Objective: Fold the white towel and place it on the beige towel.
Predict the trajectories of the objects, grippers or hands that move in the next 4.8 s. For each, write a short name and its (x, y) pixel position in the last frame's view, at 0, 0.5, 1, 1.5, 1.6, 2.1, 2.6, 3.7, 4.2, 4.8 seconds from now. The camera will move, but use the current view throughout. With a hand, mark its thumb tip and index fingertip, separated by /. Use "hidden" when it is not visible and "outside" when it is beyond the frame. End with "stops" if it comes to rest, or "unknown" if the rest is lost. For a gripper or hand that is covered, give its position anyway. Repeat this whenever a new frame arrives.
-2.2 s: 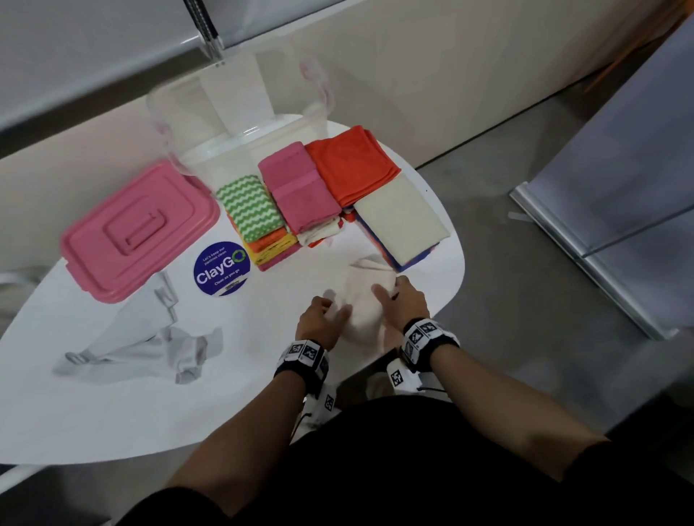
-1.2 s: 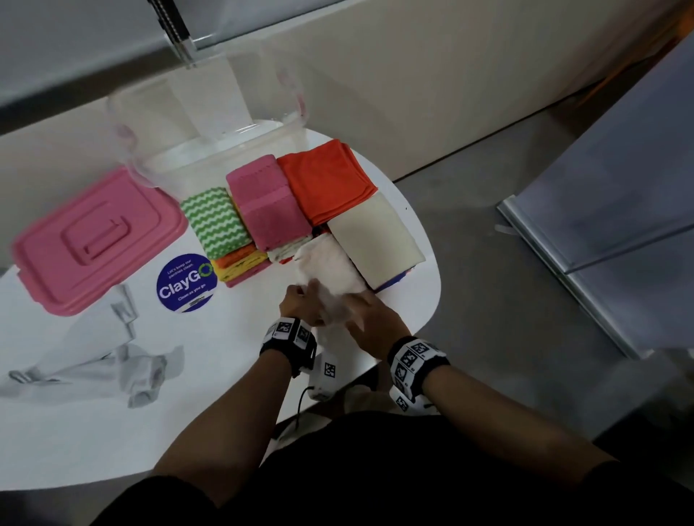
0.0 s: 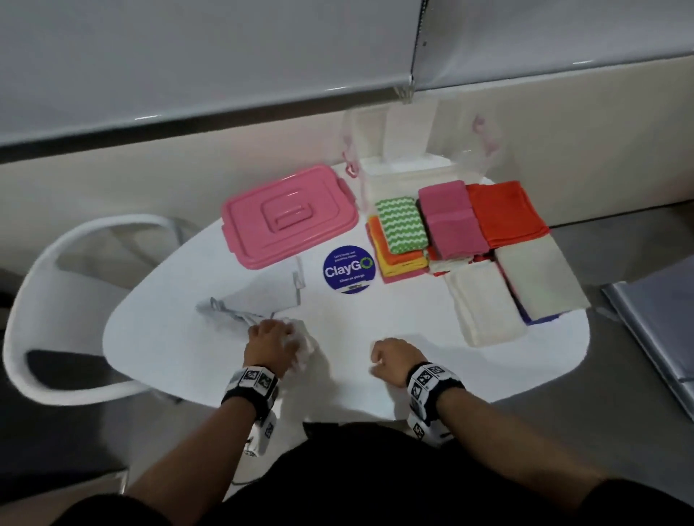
white towel: (260, 306) (296, 347) (298, 355) (316, 302) (307, 286) (296, 213) (281, 189) (329, 341) (326, 321) (326, 310)
left hand: (296, 343)/(289, 333) (285, 317)/(279, 311) (309, 310)/(306, 301) (276, 212)/(281, 220) (246, 189)/(257, 192) (242, 145)/(217, 124) (126, 65)/(113, 70) (298, 386)/(298, 390) (277, 279)/(271, 287) (301, 279)/(301, 250)
right hand: (372, 369)/(373, 362) (336, 348)/(326, 335) (363, 365)/(347, 369) (317, 267)/(329, 257) (321, 238)/(336, 233) (335, 156)/(356, 145) (332, 98)/(346, 73) (368, 404)/(374, 395) (363, 277)/(370, 283) (358, 275)/(347, 245)

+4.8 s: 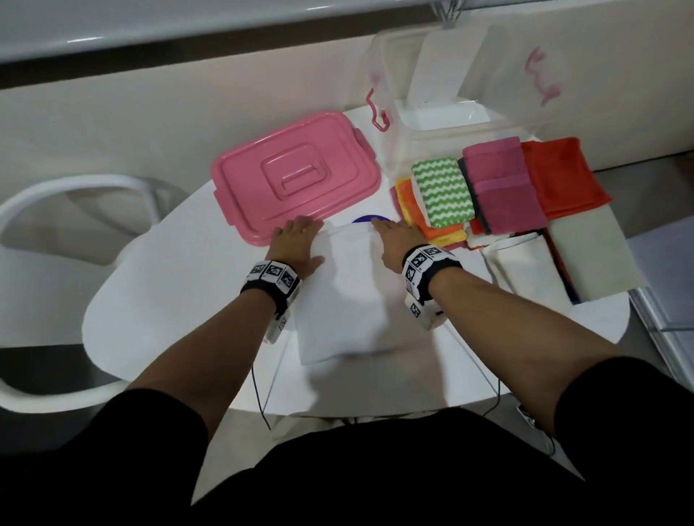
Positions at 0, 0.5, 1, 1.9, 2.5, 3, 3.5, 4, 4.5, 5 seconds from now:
white towel: (352, 293) (359, 333) (373, 351) (361, 349) (366, 345) (395, 351) (413, 357) (448, 370) (579, 283) (570, 273)
left hand: (322, 258)/(319, 223) (309, 313)/(315, 304) (328, 385)/(324, 373) (312, 334)/(298, 336) (329, 333)/(305, 320) (365, 351)/(362, 322) (399, 330)/(382, 320) (451, 352)/(431, 336) (532, 270)/(513, 250) (541, 286)/(514, 257)
right hand: (390, 252)/(374, 217) (416, 289)/(405, 281) (423, 364)/(419, 352) (355, 365)/(367, 321) (367, 377)/(370, 314) (394, 371)/(398, 374) (442, 355)/(439, 363) (451, 367)/(444, 351) (571, 286)/(588, 267) (592, 281)/(584, 258)

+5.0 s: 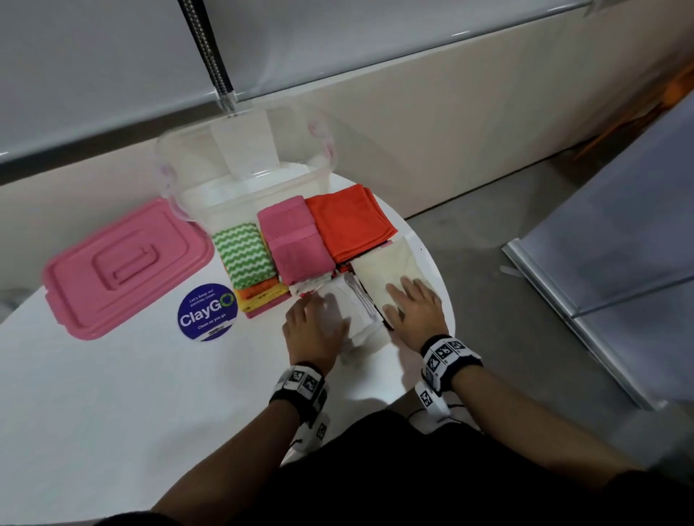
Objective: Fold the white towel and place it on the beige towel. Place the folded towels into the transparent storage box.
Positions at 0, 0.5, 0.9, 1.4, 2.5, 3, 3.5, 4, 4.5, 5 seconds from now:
transparent storage box: (247, 165) (247, 165) (247, 165) (249, 168) (143, 172) (34, 275) (96, 350) (86, 356) stops
left hand: (347, 321)/(322, 299) (360, 327)/(362, 300) (232, 285)/(231, 290) (165, 177)/(156, 197) (55, 245)/(35, 237) outside outside/(4, 420) (59, 343)/(46, 329) (242, 255)/(210, 273) (259, 248)/(239, 277)
right hand: (389, 306)/(389, 285) (385, 306)/(382, 280) (318, 307)/(320, 294) (239, 241)/(273, 212) (251, 242)/(287, 212) (182, 229)/(181, 217) (210, 308)/(211, 317) (255, 302)/(253, 327) (337, 289)/(344, 303) (305, 264)/(297, 248)

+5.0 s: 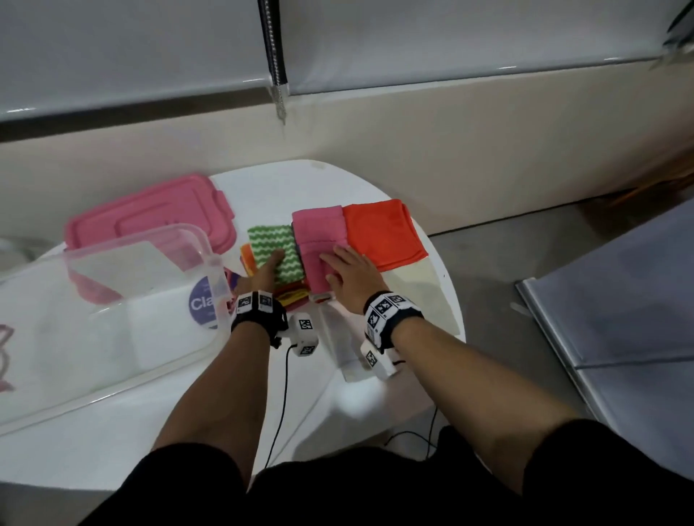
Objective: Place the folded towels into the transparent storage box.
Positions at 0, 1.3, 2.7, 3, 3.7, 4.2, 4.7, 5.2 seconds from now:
towel stack with green zigzag top: (275, 258) (61, 294) (76, 330) (67, 333) stops
left hand: (286, 247)/(258, 271) (30, 298)/(72, 275) outside outside (106, 288)/(134, 279) (316, 221)/(276, 255) (336, 239)/(323, 256) (308, 222)/(287, 216)
right hand: (329, 272)/(323, 254) (62, 258)/(72, 275) (56, 310)/(77, 318) (47, 300)/(61, 322) (268, 218)/(261, 226) (360, 254)/(370, 236) (368, 260)/(372, 240) (359, 209)/(366, 209)

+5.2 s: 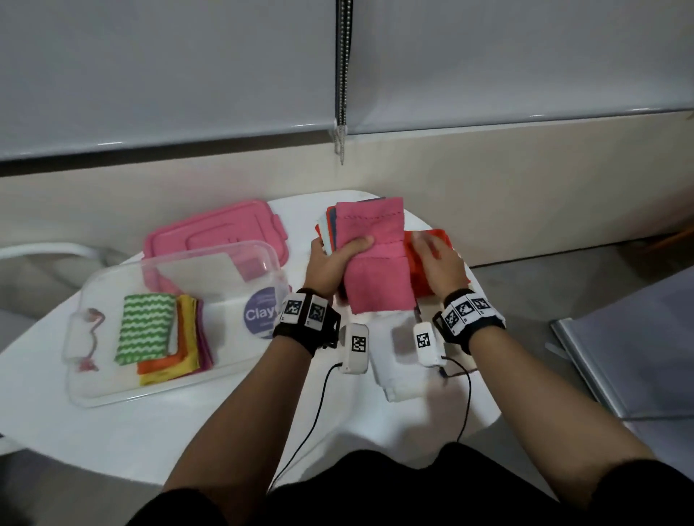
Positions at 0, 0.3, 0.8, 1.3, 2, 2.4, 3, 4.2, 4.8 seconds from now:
white towel: (399, 355) (399, 355) (399, 355) (399, 355) (399, 355) (401, 353) (403, 352) (345, 341) (331, 380)
towel stack with pink top: (373, 255) (304, 257) (206, 290) (206, 308) (187, 312) (193, 311) stops
towel stack with cream top: (447, 336) (447, 336) (447, 336) (447, 336) (447, 336) (447, 336) (453, 325) (417, 360) (340, 313)
left hand: (369, 242)/(348, 236) (303, 241)/(311, 245) (189, 272)/(214, 292) (97, 318)/(72, 307) (104, 318)/(55, 304) (230, 274)/(233, 258) (407, 335)/(381, 348) (351, 348)/(305, 336) (320, 301)/(302, 276)
right hand: (413, 234)/(416, 235) (319, 231)/(301, 238) (185, 292)/(223, 280) (200, 311)/(210, 311) (166, 265)/(206, 284) (341, 233)/(334, 251) (452, 320)/(483, 322) (411, 363)/(430, 348) (333, 315)/(332, 293)

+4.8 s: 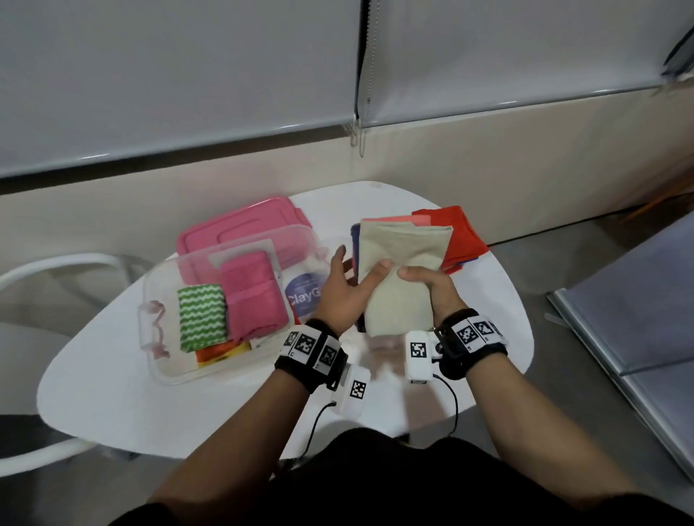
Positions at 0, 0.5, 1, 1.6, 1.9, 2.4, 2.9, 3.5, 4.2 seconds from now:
white towel: (380, 349) (380, 349) (380, 349) (380, 349) (380, 349) (380, 349) (380, 349) (377, 321) (396, 333)
towel stack with cream top: (399, 274) (290, 275) (289, 280) (294, 287) (293, 294) (292, 294) (303, 297) stops
left hand: (388, 261)/(357, 248) (254, 279)/(260, 283) (258, 278)/(262, 284) (274, 280)/(276, 281) (268, 301)/(277, 285) (271, 286)/(279, 274) (300, 290)/(295, 270) (316, 248)/(325, 235) (400, 339)/(362, 320)
right hand: (396, 275)/(386, 260) (286, 268)/(311, 235) (271, 276)/(301, 243) (282, 278)/(288, 254) (277, 290)/(284, 280) (280, 313)/(285, 291) (315, 263)/(337, 251) (390, 304)/(406, 304) (406, 337)/(405, 329)

